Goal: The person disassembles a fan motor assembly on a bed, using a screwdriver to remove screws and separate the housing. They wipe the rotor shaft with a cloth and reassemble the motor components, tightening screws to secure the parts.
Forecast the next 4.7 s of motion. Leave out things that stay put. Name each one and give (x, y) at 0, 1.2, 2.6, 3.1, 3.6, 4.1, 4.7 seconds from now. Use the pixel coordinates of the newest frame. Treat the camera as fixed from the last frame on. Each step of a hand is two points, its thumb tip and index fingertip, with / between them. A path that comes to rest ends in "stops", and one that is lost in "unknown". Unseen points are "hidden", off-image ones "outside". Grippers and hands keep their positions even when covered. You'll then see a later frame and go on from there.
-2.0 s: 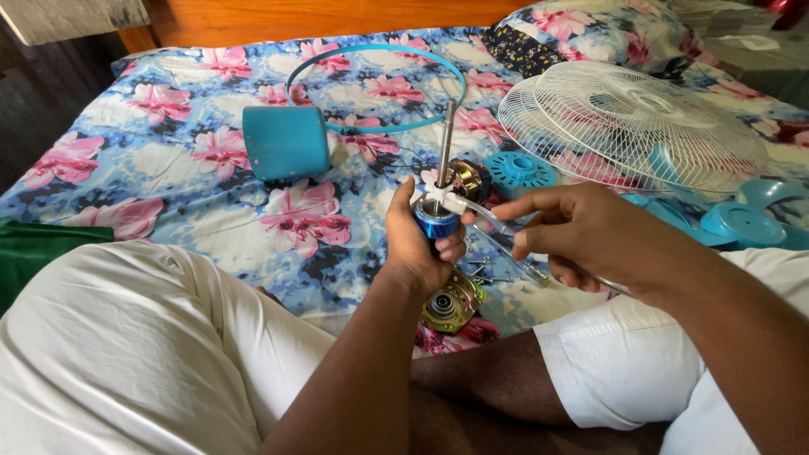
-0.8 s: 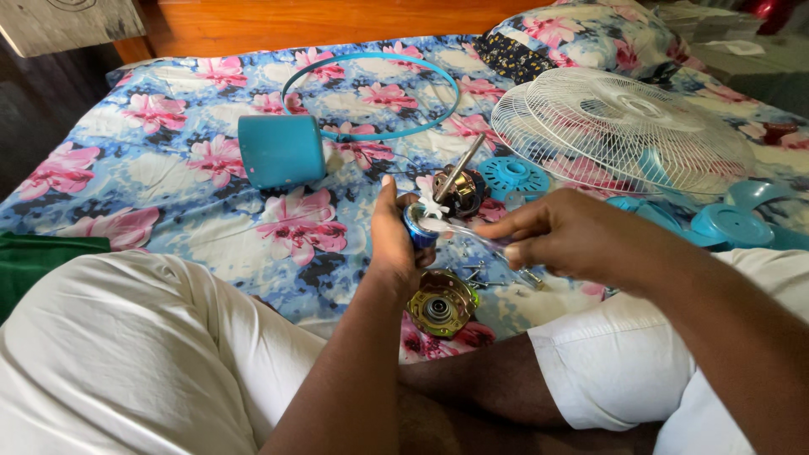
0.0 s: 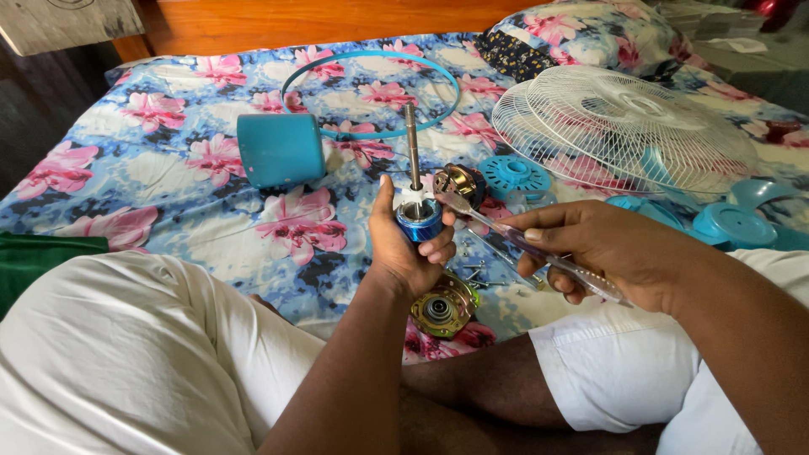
blue motor rotor with steel shaft: (418, 216) (424, 221) (456, 233) stops
clear plastic toothbrush: (531, 248) (557, 252) (512, 217) stops
left hand: (380, 176)/(438, 197) (387, 193)/(427, 208) (430, 184)/(452, 209) (434, 182)/(454, 205) (434, 182)/(450, 205) (432, 181)/(455, 216) (434, 181)/(451, 206)
right hand: (525, 230)/(499, 230) (523, 229)/(534, 240) (486, 222)/(482, 219) stops

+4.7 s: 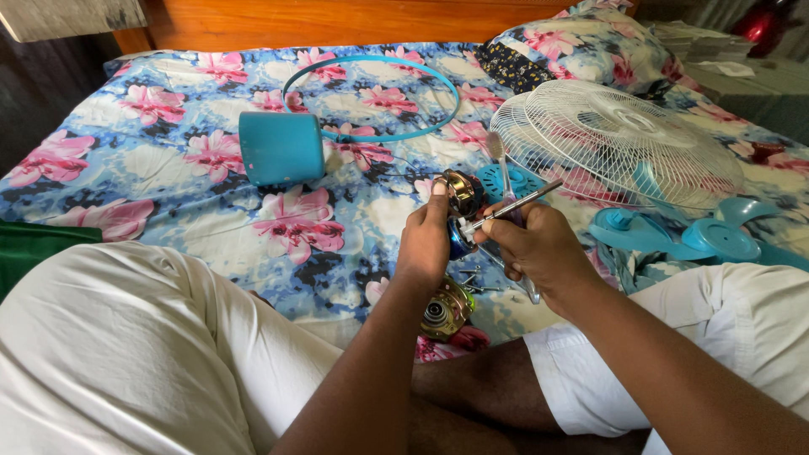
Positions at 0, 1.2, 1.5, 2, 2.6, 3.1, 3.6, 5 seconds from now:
blue motor rotor with steel shaft: (456, 235) (456, 237) (456, 238) (457, 238) (455, 235) (456, 236) (435, 228) (427, 228)
clear plastic toothbrush: (514, 220) (506, 225) (509, 224) (504, 226) (513, 218) (505, 221) (503, 231) (522, 275)
teal and white cloth: (642, 268) (642, 268) (642, 268) (642, 268) (642, 268) (642, 268) (642, 268) (586, 242)
left hand: (438, 184)/(452, 210) (438, 186)/(454, 214) (437, 185)/(455, 214) (437, 185)/(457, 216) (431, 186)/(460, 205) (433, 185)/(456, 209) (401, 193)/(443, 218) (391, 198)/(430, 211)
right hand: (488, 228)/(487, 226) (479, 235)/(473, 230) (479, 235)/(479, 226) (474, 232)/(481, 242) (485, 223)/(485, 221) (476, 230)/(475, 226) (491, 217)/(471, 222) (571, 196)/(575, 199)

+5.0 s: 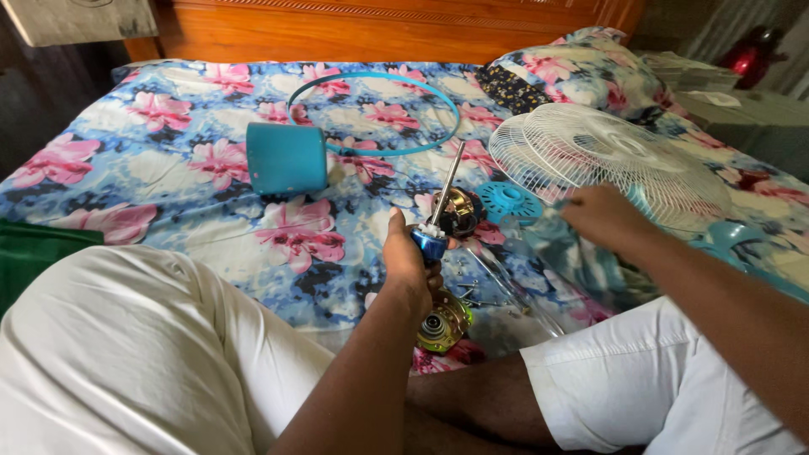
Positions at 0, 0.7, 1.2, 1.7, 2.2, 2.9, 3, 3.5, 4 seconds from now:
blue motor rotor with steel shaft: (429, 243) (452, 259) (457, 262) (473, 258) (478, 256) (471, 259) (473, 260) (449, 232) (447, 230)
teal and white cloth: (584, 259) (489, 293) (507, 277) (481, 296) (480, 290) (479, 298) (478, 298) (514, 268) (465, 288)
left hand: (394, 212)/(433, 226) (436, 229)/(450, 259) (436, 229)/(480, 246) (454, 252)/(494, 275) (468, 254)/(500, 265) (448, 240)/(467, 265) (452, 239)/(483, 261) (417, 213)/(472, 220) (428, 207)/(457, 221)
right hand: (569, 214)/(573, 217) (466, 236)/(455, 235) (542, 201)/(533, 196) (482, 239)/(485, 257) (489, 231)/(476, 240) (487, 237)/(481, 251) (489, 232)/(481, 247) (548, 194)/(519, 198) (465, 240)/(462, 253)

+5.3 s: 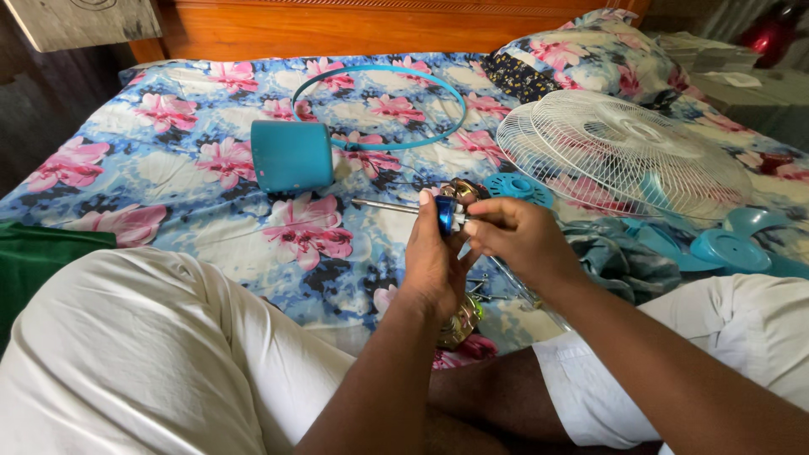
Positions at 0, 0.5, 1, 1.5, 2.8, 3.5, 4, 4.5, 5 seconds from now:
blue motor rotor with steel shaft: (445, 215) (449, 216) (445, 218) (437, 218) (451, 223) (455, 221) (443, 222) (406, 215) (411, 221)
small white star-shaped plastic spacer: (460, 217) (465, 220) (460, 218) (452, 218) (466, 222) (468, 225) (470, 228) (498, 204) (478, 236)
left hand: (422, 196)/(458, 197) (424, 193)/(465, 195) (417, 195)/(459, 195) (411, 197)/(463, 200) (428, 199)/(462, 204) (437, 197)/(469, 206) (453, 199)/(465, 203) (377, 194)/(426, 196) (381, 201)/(429, 211)
right hand: (474, 225)/(471, 215) (472, 226)/(473, 220) (478, 225)/(479, 213) (486, 213)/(479, 224) (462, 232)/(464, 238) (468, 225)/(478, 241) (463, 238)/(466, 234) (505, 207)/(493, 202) (480, 223)/(487, 245)

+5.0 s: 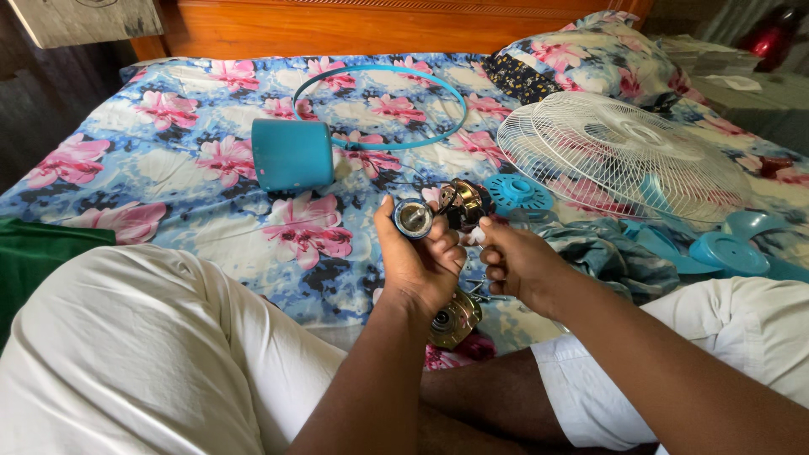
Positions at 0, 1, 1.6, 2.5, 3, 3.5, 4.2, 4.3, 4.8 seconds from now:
blue motor rotor with steel shaft: (412, 219) (380, 237) (370, 239) (426, 218) (442, 218) (443, 218) (394, 203) (419, 206) (432, 219)
teal and white cloth: (616, 257) (616, 257) (616, 257) (449, 261) (465, 292) (465, 296) (486, 258) (538, 235) (646, 211)
left hand: (383, 199)/(430, 209) (355, 224)/(386, 234) (343, 226)/(374, 237) (446, 199)/(433, 199) (464, 200)/(454, 207) (463, 194)/(454, 208) (360, 185)/(394, 219) (383, 184)/(422, 217) (405, 195)/(456, 224)
right hand: (482, 221)/(488, 244) (464, 248)/(457, 240) (488, 217)/(483, 218) (458, 236)/(459, 225) (468, 243)/(451, 246) (478, 244)/(474, 251) (530, 191)/(532, 210) (592, 160)/(592, 173) (733, 167)/(742, 147)

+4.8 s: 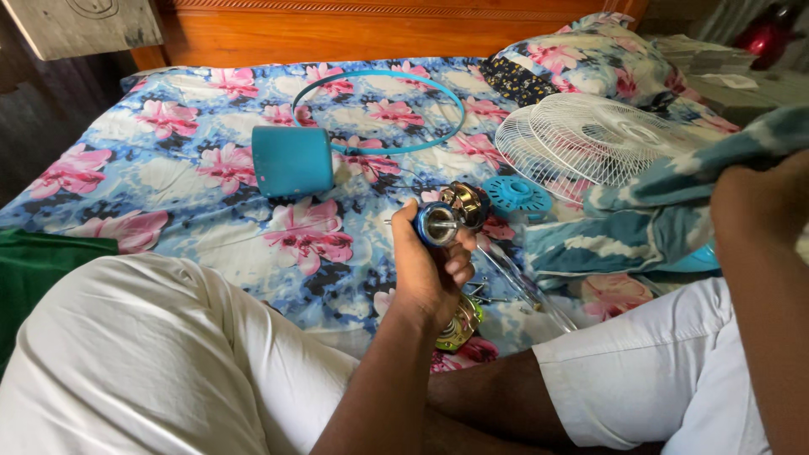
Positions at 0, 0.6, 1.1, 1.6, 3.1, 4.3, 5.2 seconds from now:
blue motor rotor with steel shaft: (436, 224) (451, 234) (457, 244) (456, 244) (475, 254) stops
teal and white cloth: (651, 215) (672, 222) (607, 234) stops
left hand: (410, 200)/(461, 228) (484, 222)/(448, 225) (493, 239)/(448, 239) (493, 240)/(441, 235) (504, 269)/(461, 240) (506, 265)/(471, 241) (508, 260)/(482, 241)
right hand: (738, 170)/(746, 150) (738, 146)/(756, 123) (624, 263)/(627, 245) (612, 279)/(626, 263) (490, 248)/(485, 250) (497, 247)/(489, 245) (496, 250)/(491, 245)

